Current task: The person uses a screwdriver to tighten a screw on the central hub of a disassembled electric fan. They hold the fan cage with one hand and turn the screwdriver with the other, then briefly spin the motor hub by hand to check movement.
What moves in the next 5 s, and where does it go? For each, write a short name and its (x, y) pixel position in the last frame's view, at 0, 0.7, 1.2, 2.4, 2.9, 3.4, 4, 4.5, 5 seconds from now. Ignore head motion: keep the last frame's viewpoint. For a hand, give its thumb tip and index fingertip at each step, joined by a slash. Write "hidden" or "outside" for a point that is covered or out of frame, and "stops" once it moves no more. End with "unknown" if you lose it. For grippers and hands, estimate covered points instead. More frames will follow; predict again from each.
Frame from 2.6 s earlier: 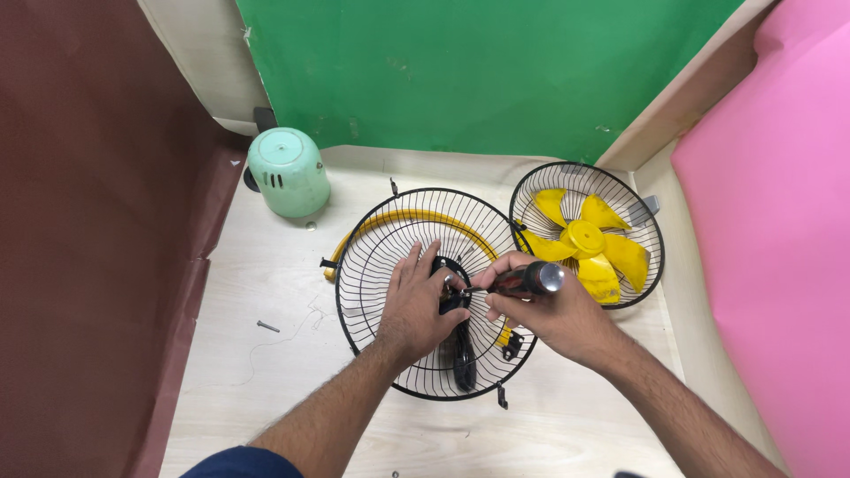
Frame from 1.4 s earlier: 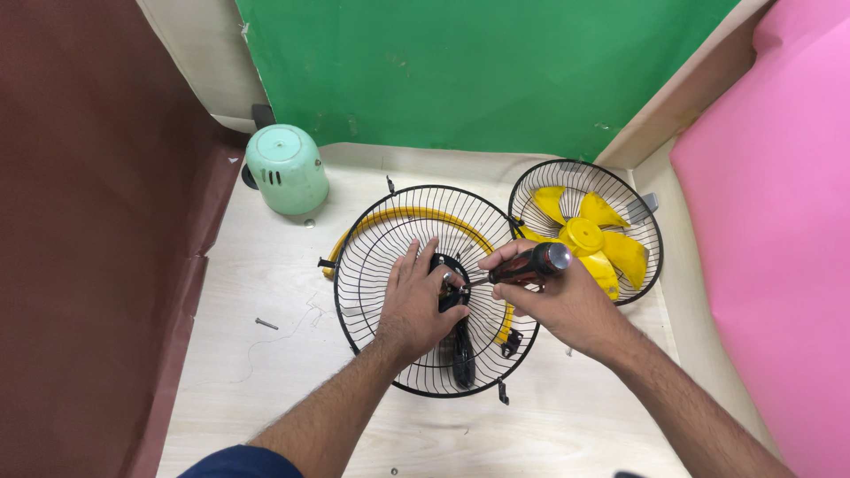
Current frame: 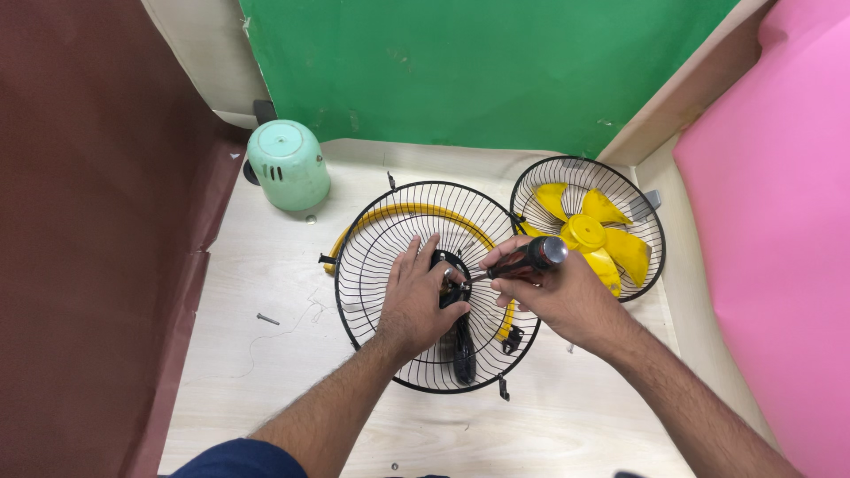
red and black screwdriver: (515, 264) (520, 261) (514, 259) (514, 252) (516, 255) (517, 247) (505, 249) (508, 245) (504, 254)
left hand: (466, 310)/(455, 286) (467, 310)/(457, 285) (467, 312)/(457, 287) (466, 309)/(456, 284) (467, 310)/(455, 283) (469, 311)/(456, 285) (466, 310)/(457, 284) (465, 311)/(458, 257) (467, 312)/(458, 264)
right hand: (498, 289)/(491, 269) (498, 285)/(491, 266) (490, 282)/(493, 264) (486, 277)/(493, 257) (488, 278)/(496, 260) (490, 271)/(495, 254) (490, 275)/(489, 252) (491, 274)/(495, 254) (484, 279)/(481, 259)

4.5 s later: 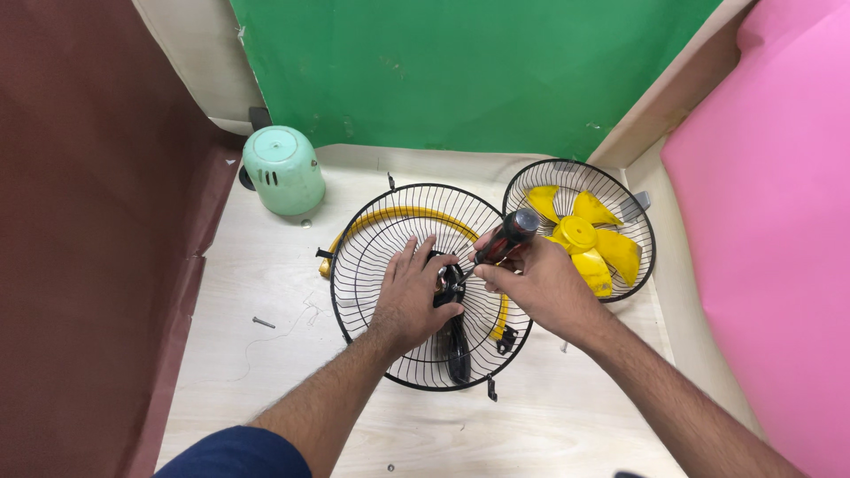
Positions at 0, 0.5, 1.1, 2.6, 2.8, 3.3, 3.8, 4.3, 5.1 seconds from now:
red and black screwdriver: (498, 244) (500, 216) (501, 204) (500, 199) (497, 206) (477, 254) hidden (470, 275) (622, 313)
left hand: (459, 312)/(451, 259) (461, 312)/(451, 266) (456, 309)/(450, 268) (458, 306)/(447, 286) (459, 306)/(448, 283) (457, 310)/(452, 266) (460, 311)/(455, 267) (458, 313)/(454, 269) (455, 319)/(441, 256)
right hand: (482, 273)/(486, 254) (475, 278)/(473, 259) (480, 276)/(479, 259) (483, 279)/(479, 257) (484, 281)/(480, 259) (479, 273)/(490, 263) (465, 260)/(474, 247) (485, 278)/(493, 262) (590, 333)/(594, 325)

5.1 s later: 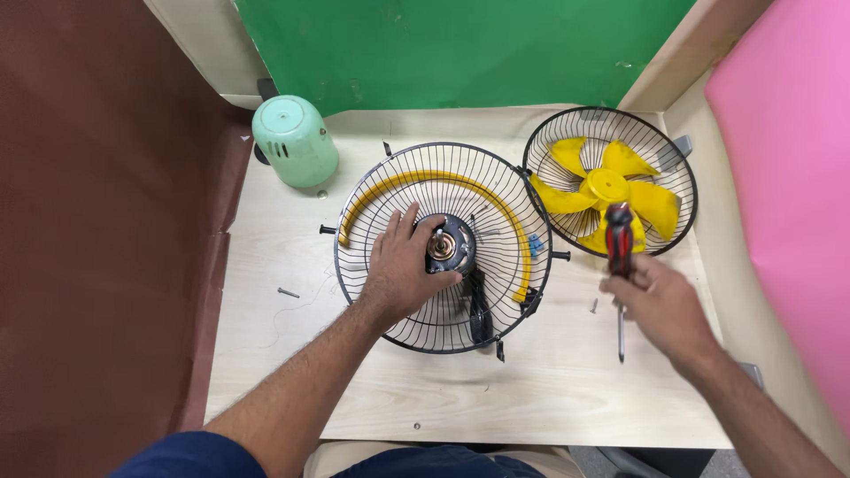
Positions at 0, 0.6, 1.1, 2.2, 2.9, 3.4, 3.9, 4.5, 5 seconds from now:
red and black screwdriver: (619, 262) (560, 286) (545, 323) stops
small silver screw: (473, 218) (473, 218) (473, 218) hidden hidden hidden (466, 223) (456, 214) (411, 234)
left hand: (459, 281)/(439, 218) (456, 282)/(438, 220) (442, 279)/(406, 217) (434, 284)/(406, 233) (436, 285)/(409, 232) (441, 281)/(402, 229) (413, 250)/(385, 205) (347, 247)/(368, 250) (340, 240)/(364, 245)
right hand: (604, 284)/(608, 276) (550, 298)/(567, 284) (493, 267)/(497, 225) (474, 254)/(476, 235) (497, 251)/(498, 239) (581, 245)/(574, 236) (478, 225)/(474, 217) (468, 221)/(469, 212) (423, 232)/(424, 226)

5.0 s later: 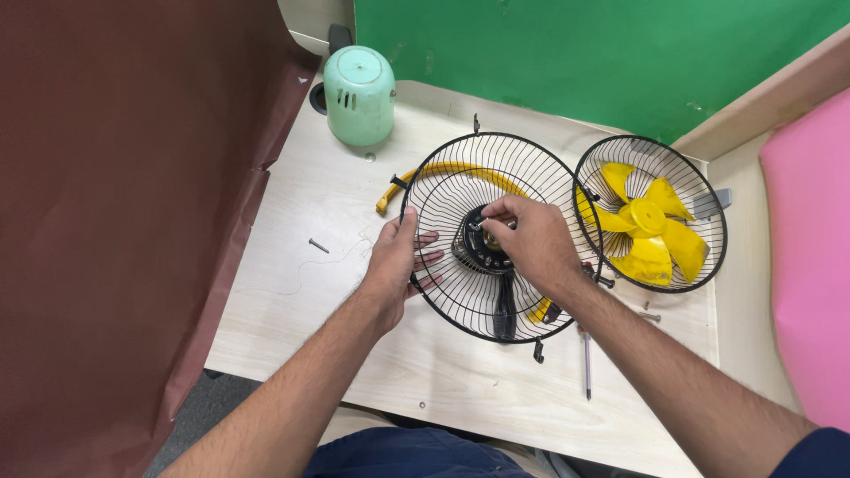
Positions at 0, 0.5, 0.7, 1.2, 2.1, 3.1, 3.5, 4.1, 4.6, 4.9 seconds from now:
red and black screwdriver: (586, 345) (586, 345) (586, 345) (586, 345) (586, 345) (586, 345) (586, 345) (596, 312) (663, 315) (687, 213)
left hand: (407, 212)/(421, 224) (408, 206)/(425, 217) (407, 206)/(421, 217) (408, 204)/(423, 215) (406, 203)/(422, 215) (404, 207)/(410, 223) (483, 260)/(473, 203) (501, 273)/(488, 210) (484, 232)/(468, 235) (481, 232)/(470, 237)
right hand: (488, 226)/(488, 220) (488, 226)/(486, 222) (490, 225)/(487, 220) (477, 226)/(484, 222) (475, 222)/(479, 216) (473, 217)/(486, 218) (636, 275)/(644, 260) (584, 309)/(588, 314) (641, 296)/(622, 301) (645, 220)/(623, 214)

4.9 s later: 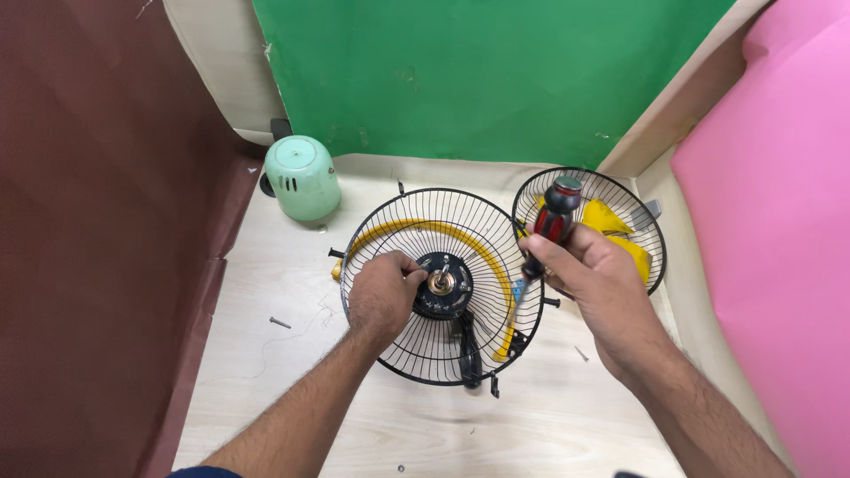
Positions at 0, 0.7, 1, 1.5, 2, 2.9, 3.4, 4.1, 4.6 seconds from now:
red and black screwdriver: (549, 235) (443, 222) (441, 225) (443, 230) (431, 227) (424, 228) stops
left hand: (422, 274)/(415, 280) (422, 275)/(417, 276) (419, 274)/(417, 277) (417, 276)/(416, 274) (425, 266)/(422, 263) (423, 260)/(422, 258) (424, 256)/(421, 253) (425, 257)/(422, 257) (424, 254)/(418, 260)
right hand: (540, 242)/(528, 239) (449, 236)/(453, 217) (445, 237)/(448, 219) (441, 248)/(441, 225) (426, 248)/(434, 220) (425, 253)/(422, 230) (429, 247)/(428, 220) (425, 250)/(422, 222) (422, 249)/(432, 226)

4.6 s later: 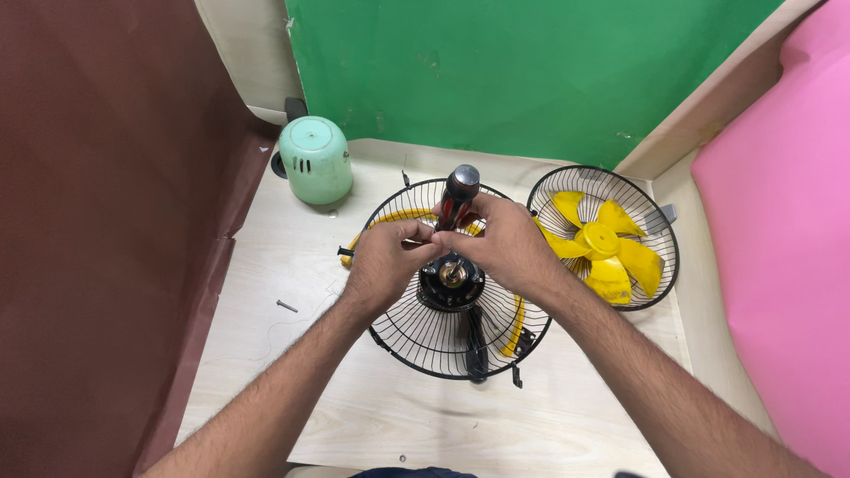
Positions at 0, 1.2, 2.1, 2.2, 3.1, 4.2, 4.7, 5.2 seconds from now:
left hand: (440, 246)/(434, 252) (433, 273)/(428, 275) (438, 263)/(432, 258) (437, 261)/(432, 253) (437, 251)/(438, 249) stops

